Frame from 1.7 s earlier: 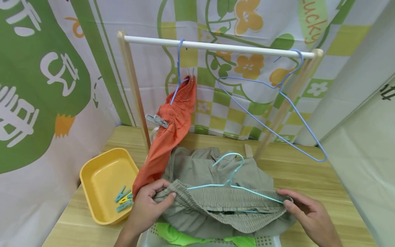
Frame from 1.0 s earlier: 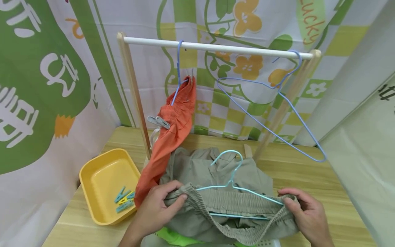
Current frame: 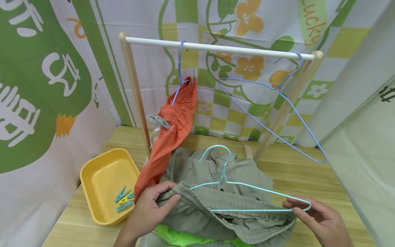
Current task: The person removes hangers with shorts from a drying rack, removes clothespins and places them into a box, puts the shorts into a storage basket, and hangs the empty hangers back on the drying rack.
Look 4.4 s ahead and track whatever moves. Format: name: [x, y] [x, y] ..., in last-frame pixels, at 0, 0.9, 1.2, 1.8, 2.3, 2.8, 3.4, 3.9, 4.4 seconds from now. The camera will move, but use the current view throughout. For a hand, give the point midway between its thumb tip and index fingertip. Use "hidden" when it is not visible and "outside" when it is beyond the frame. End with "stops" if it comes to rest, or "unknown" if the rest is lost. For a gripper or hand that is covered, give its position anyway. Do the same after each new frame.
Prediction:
mint green wire hanger: [225, 189] [244, 190] [257, 184] [275, 156] [276, 114] [270, 99] [256, 100] [254, 97] [256, 99]
left hand: [185, 194] [184, 195] [181, 194] [181, 205] [183, 209] [189, 197] [214, 175] [210, 166] [199, 163]
right hand: [294, 203] [308, 201] [320, 199] [334, 190] [327, 162] [317, 139] [302, 136] [289, 152] [257, 167]

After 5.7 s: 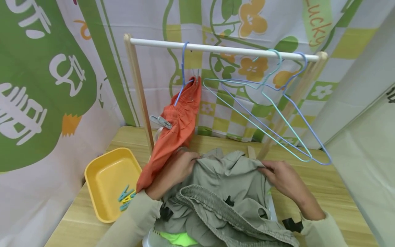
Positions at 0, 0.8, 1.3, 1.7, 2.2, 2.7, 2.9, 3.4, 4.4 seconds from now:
gray-green shorts: [222, 199] [222, 204] [222, 209] [220, 210] [222, 209] [222, 211] [221, 211] [219, 211] [218, 210]
left hand: [201, 160] [200, 211] [194, 197] [187, 205] [190, 204] [183, 218] [183, 216] [185, 223] [186, 221]
right hand: [258, 168] [260, 215] [258, 198] [255, 197] [268, 193] [276, 235] [275, 239] [253, 208] [244, 204]

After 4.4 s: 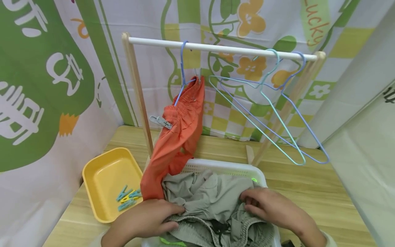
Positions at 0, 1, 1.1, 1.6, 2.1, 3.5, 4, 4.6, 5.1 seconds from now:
gray-green shorts: [217, 209] [218, 222] stops
orange shorts: [177, 137] [177, 137] [177, 137] [177, 137] [177, 137] [192, 142] [213, 165] [214, 184] [218, 194]
blue wire hanger: [183, 88] [183, 88] [183, 88] [182, 87] [187, 88] [195, 74] [202, 92] [219, 138] [225, 154]
gray clothespin: [161, 122] [161, 122] [161, 122] [158, 119] [150, 115] [116, 110] [125, 115] [155, 142] [166, 156]
gray clothespin: [199, 75] [199, 75] [199, 75] [200, 75] [213, 83] [267, 73] [297, 106] [288, 155] [286, 175]
left hand: [185, 221] [163, 156] [167, 151] [159, 140] [148, 135] [110, 130] [121, 133] [148, 153] [158, 165]
right hand: [243, 203] [228, 179] [233, 181] [255, 188] [259, 191] [259, 190] unknown

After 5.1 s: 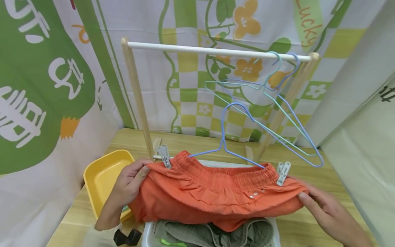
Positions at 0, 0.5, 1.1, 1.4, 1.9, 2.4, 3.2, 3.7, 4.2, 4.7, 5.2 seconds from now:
orange shorts: [216, 193] [214, 201] [215, 205] stops
blue wire hanger: [223, 154] [222, 164] [223, 166] [220, 168] [218, 169] [218, 168] stops
gray clothespin: [165, 156] [167, 165] [170, 169] [168, 171] [166, 173] [164, 174] [135, 167] [125, 185] [129, 187] [133, 189] [133, 189]
gray clothespin: [283, 174] [276, 188] stops
left hand: [157, 166] [159, 174] [166, 177] [170, 173] [168, 169] [163, 170] [136, 167] [136, 186] [154, 174] [257, 201] [275, 187]
right hand: [295, 186] [284, 196] [281, 197] [279, 196] [278, 194] stops

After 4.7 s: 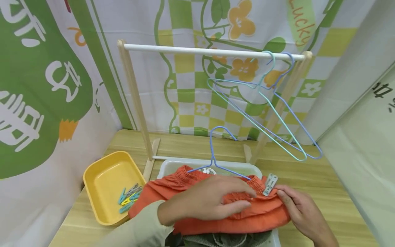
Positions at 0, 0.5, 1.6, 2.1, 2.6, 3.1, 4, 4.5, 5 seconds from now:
blue wire hanger: [214, 167] [213, 166] [215, 166] [215, 164] [218, 168] [217, 168] [218, 168] [222, 168] [222, 169]
gray clothespin: [270, 185] [270, 185] [272, 183] [269, 175] [198, 158] [133, 166] [135, 186] stops
left hand: [254, 199] [272, 185] [279, 186] [277, 178] [205, 159] [142, 166] [138, 181] [162, 186] [173, 186]
right hand: [275, 190] [274, 190] [275, 191] [275, 188] [276, 190] [275, 189] [276, 188] [282, 190] [283, 189]

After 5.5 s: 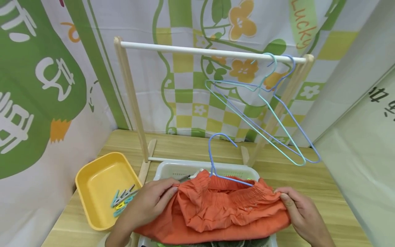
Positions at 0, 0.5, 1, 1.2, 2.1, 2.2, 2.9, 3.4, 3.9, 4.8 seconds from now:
orange shorts: [214, 210] [212, 209] [212, 195] [210, 195] [211, 209] [212, 210] [213, 213] [211, 211] stops
blue wire hanger: [214, 176] [214, 177] [187, 158] [183, 153] [207, 174] [209, 175] [216, 183] [232, 179] [263, 168] [244, 175]
left hand: [184, 187] [181, 187] [157, 175] [155, 174] [169, 187] [170, 188] [180, 189] [175, 187] [165, 202] [166, 186]
right hand: [279, 193] [277, 193] [287, 191] [286, 192] [280, 182] [283, 181] [276, 193] [296, 188] [331, 188] [310, 188]

